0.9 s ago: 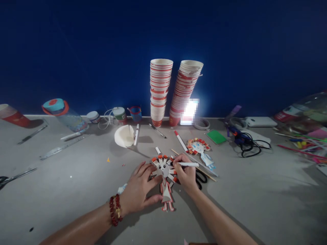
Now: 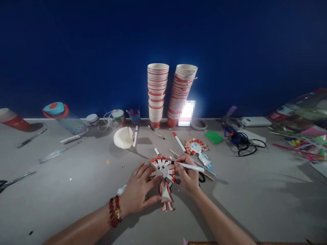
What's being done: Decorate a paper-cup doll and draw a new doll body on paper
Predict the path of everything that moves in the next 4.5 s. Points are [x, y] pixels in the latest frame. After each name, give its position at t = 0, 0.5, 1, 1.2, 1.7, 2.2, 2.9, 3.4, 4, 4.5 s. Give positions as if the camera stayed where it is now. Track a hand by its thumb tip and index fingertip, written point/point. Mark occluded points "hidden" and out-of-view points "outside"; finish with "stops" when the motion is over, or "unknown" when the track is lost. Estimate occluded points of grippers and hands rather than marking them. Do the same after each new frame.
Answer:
white marker with black tip: [190, 167] [186, 168] [185, 167] [185, 167] [185, 167] [184, 167] [181, 155] [168, 137] [195, 149] [206, 163]
white marker cap: [157, 151] [157, 151] [157, 151] [157, 151] [157, 151] [157, 151] [157, 151] [157, 151] [160, 146] [169, 160]
left hand: [161, 200]/[163, 178] [161, 200]/[163, 178] [162, 201]/[163, 178] [162, 201]/[163, 178] [162, 201]/[163, 178] [162, 200]/[163, 178] [160, 199]/[162, 180] [148, 161]/[148, 163] [162, 147]/[160, 143] [169, 160]/[168, 157]
right hand: [177, 162]/[176, 165] [172, 164]/[172, 166] [172, 164]/[172, 165] [172, 164]/[172, 165] [172, 164]/[172, 165] [173, 166]/[172, 169] [179, 152]/[174, 145] [166, 138]/[164, 139] [187, 145]/[184, 148] [192, 159]/[189, 160]

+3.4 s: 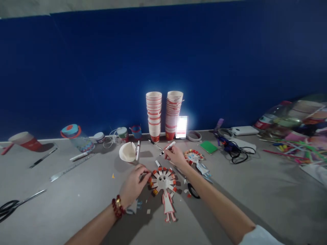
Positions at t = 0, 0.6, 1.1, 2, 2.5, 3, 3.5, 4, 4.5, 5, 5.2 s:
white marker with black tip: [168, 148] [189, 157] [194, 165] [188, 192] [188, 182] [157, 161] stops
white marker cap: [158, 164] [162, 158] [169, 167] [165, 174] [166, 185] [151, 164] [149, 165] [147, 167] stops
white marker with red end: [179, 153] [179, 153] [179, 153] [179, 153] [179, 153] [177, 152] [177, 176] [192, 211] [213, 192] [184, 183] [184, 184]
red marker cap: [174, 146] [174, 146] [174, 146] [174, 146] [174, 146] [174, 147] [163, 175] [168, 215] [155, 213] [166, 210] [166, 210]
left hand: [152, 171]/[152, 174] [163, 158]/[161, 155] [169, 168]/[169, 166] [165, 171]/[163, 171] [167, 185]/[165, 192] [150, 163]/[150, 165] [162, 176]/[160, 176] [173, 221]/[170, 221] [158, 217]/[152, 229] [164, 212]/[163, 203] [164, 211]/[164, 201]
right hand: [166, 150]/[165, 151] [183, 155]/[182, 158] [187, 165]/[186, 167] [177, 186]/[172, 184] [177, 178]/[176, 183] [180, 152]/[180, 152] [172, 177]/[171, 177] [170, 208]/[177, 217] [196, 185]/[201, 194] [174, 183]/[176, 183] [174, 182]/[177, 185]

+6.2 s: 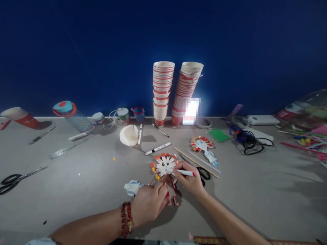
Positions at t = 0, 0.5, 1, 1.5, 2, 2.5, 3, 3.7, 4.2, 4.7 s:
right hand: [176, 171]/[175, 174] [175, 170]/[175, 174] [175, 171]/[176, 175] [177, 170]/[178, 175] [178, 169]/[178, 173] [178, 169]/[178, 174] [176, 170]/[176, 173] [174, 171]/[175, 173] [179, 166]/[179, 167] [180, 168]/[180, 172]

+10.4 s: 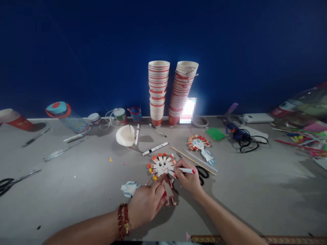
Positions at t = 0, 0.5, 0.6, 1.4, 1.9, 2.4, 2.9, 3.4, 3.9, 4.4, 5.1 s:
white marker with red end: [185, 170] [184, 170] [185, 170] [179, 167] [176, 168] [174, 169] [176, 168] [175, 168] [193, 169] [192, 194] [189, 213]
red marker cap: [165, 194] [165, 194] [165, 194] [165, 194] [165, 194] [165, 194] [165, 194] [165, 194] [166, 201] [160, 198] [161, 206]
left hand: [163, 196]/[163, 188] [163, 196]/[163, 189] [163, 196]/[163, 190] [164, 197]/[165, 184] [165, 197]/[164, 187] [165, 197]/[164, 187] [165, 197]/[163, 189] [165, 197]/[163, 189] [165, 204]/[167, 198] [162, 202]/[164, 198] [163, 213]/[165, 206]
right hand: [176, 167]/[177, 172] [176, 167]/[177, 172] [177, 167]/[177, 172] [171, 165]/[172, 169] [170, 166]/[171, 171] [169, 166]/[170, 171] [170, 166]/[171, 170] [170, 166]/[171, 171] [183, 164]/[184, 168] [184, 190]/[185, 196] [178, 211]/[174, 214]

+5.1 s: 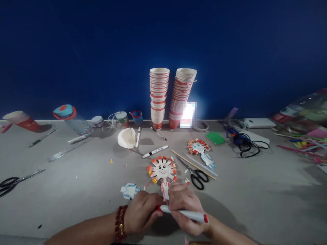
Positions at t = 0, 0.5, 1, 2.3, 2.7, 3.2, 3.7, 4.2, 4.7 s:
red-and-white paper-cup doll: [163, 177] [163, 177] [163, 177] [165, 175] [175, 163] [173, 167] [165, 162] [167, 162] [172, 163]
white marker with red end: [186, 214] [182, 239] [165, 238] [143, 156] [144, 159] stops
red marker cap: [159, 208] [154, 228] hidden [142, 170] [143, 172] stops
left hand: [161, 215]/[163, 208] [158, 239]/[153, 226] [159, 234]/[155, 230] [142, 162]/[140, 165] [143, 160]/[146, 160] [175, 170]/[176, 165] [167, 163]/[165, 163] [167, 164]/[165, 165] [175, 173]/[173, 160]
right hand: [175, 213]/[172, 215] [172, 243]/[167, 237] outside [174, 170]/[171, 155] [186, 159]/[191, 149] [184, 162]/[186, 151] [177, 165]/[176, 158] [169, 174]/[169, 166] [172, 169]/[173, 166]

